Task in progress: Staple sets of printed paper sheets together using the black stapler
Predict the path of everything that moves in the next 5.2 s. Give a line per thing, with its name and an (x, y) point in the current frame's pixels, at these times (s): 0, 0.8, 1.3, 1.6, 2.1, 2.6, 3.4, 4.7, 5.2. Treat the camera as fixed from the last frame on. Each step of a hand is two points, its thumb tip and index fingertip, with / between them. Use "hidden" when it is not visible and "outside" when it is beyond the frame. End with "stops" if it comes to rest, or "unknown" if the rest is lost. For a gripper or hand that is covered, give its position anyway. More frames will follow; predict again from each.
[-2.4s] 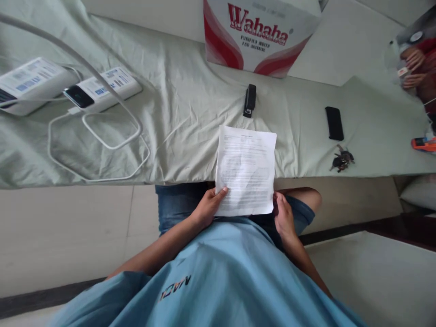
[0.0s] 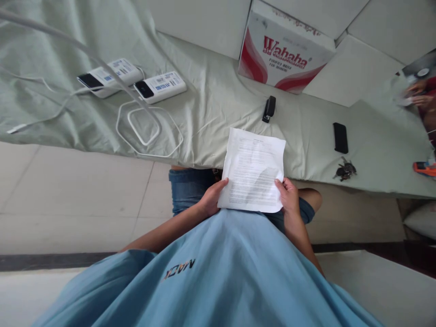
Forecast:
stack of printed paper sheets: (253, 171) (256, 170) (250, 170) (249, 170) (248, 170) (258, 167) (262, 144) (260, 169) (265, 159)
left hand: (230, 180)/(235, 180) (228, 180)/(234, 180) (227, 180)/(236, 180) (229, 181)/(235, 180) (229, 181)/(234, 180) (241, 177)/(241, 180) (247, 151)/(246, 157) (243, 176)/(245, 183) (246, 165)/(248, 172)
right hand: (275, 180)/(274, 181) (285, 178)/(284, 179) (273, 175)/(272, 176) (272, 176)/(271, 177) (269, 183)/(272, 181) (271, 181)/(269, 178) (276, 166)/(272, 165) (279, 172)/(275, 176) (284, 144)/(284, 148)

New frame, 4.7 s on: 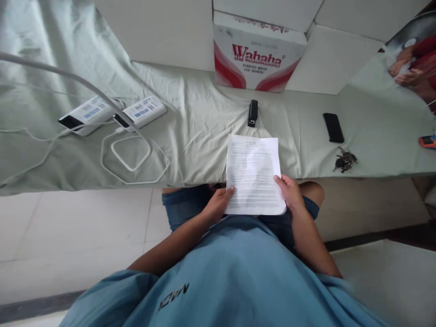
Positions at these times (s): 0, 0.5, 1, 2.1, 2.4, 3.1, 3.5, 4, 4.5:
stack of printed paper sheets: (254, 175) (257, 165) (263, 157) (263, 164) (264, 174) (259, 176) (259, 176) (257, 179) (254, 175)
black stapler: (253, 114) (253, 114) (253, 114) (252, 116) (252, 122) (251, 124) stops
left hand: (237, 186)/(241, 192) (239, 174)/(241, 181) (244, 165)/(247, 168) (245, 172)/(250, 174) (245, 181)/(250, 183) (241, 184)/(246, 184) (240, 183)/(246, 184) (242, 181)/(246, 185) (233, 182)/(239, 183)
right hand: (274, 175)/(272, 179) (274, 145)/(276, 149) (279, 140)/(281, 142) (247, 112)/(252, 106) (248, 119)/(252, 113) unknown

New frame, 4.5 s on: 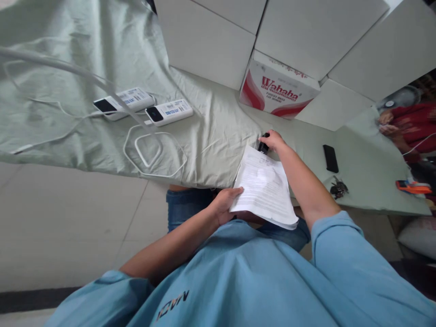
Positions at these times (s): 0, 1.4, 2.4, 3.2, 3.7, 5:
stack of printed paper sheets: (264, 187) (265, 187) (256, 192) stops
left hand: (243, 190)/(249, 192) (253, 192)/(255, 196) (242, 203)/(241, 208) (238, 199)/(238, 202) (236, 198)/(237, 201) (233, 198)/(236, 200)

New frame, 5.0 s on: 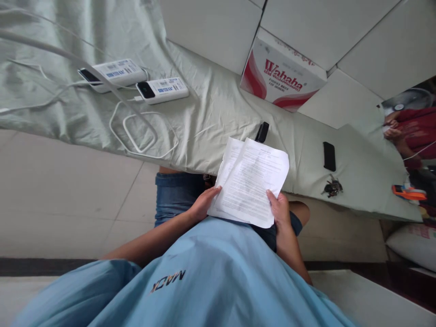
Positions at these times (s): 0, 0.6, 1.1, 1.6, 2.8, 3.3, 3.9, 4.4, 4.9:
stack of printed paper sheets: (249, 182) (248, 182) (246, 182) (243, 181) (246, 186) (288, 146) (264, 164) (251, 188) (255, 187)
left hand: (224, 187)/(227, 189) (222, 185)/(224, 188) (221, 183)/(225, 190) (225, 188)/(226, 190) (230, 191)/(228, 201) (242, 172)/(245, 174) (246, 167)/(243, 177) (237, 181)/(238, 190) (240, 177)/(235, 185)
right hand: (267, 190)/(264, 190) (271, 188)/(270, 194) (268, 187)/(271, 197) (264, 186)/(267, 196) (268, 187)/(263, 188) (294, 176)/(291, 172) (286, 171)/(280, 168) (272, 184)/(268, 186) (277, 185)/(273, 184)

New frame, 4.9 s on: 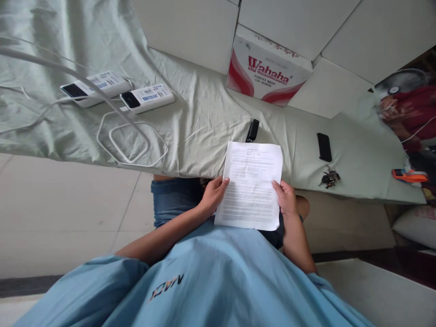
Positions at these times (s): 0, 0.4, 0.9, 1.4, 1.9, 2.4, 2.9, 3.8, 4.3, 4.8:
stack of printed paper sheets: (250, 185) (253, 185) (255, 186) (258, 190) (254, 181) (255, 176) (251, 177) (238, 188) stops
left hand: (233, 176)/(230, 185) (234, 151)/(235, 161) (235, 156)/(238, 167) (240, 158)/(241, 169) (237, 166)/(236, 171) (237, 168)/(238, 171) (234, 171)/(238, 173) (222, 185)/(223, 189) (218, 188)/(218, 192) (222, 186)/(219, 194)
right hand: (272, 181)/(268, 180) (276, 184)/(271, 181) (282, 180)/(277, 184) (287, 163)/(282, 164) (271, 152)/(271, 160) (275, 151)/(275, 159) (262, 122)/(266, 118) (256, 116)/(250, 117) unknown

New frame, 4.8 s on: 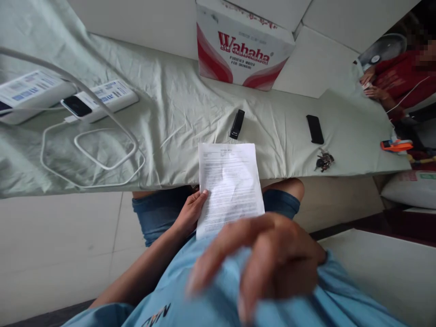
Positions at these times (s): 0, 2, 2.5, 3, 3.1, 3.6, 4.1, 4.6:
left hand: (214, 190)/(211, 198) (199, 188)/(209, 189) (200, 190)/(205, 188) (202, 191)/(204, 190) (202, 192)/(205, 191) (203, 194)/(208, 191) (199, 193)/(203, 193) (200, 192)/(205, 194)

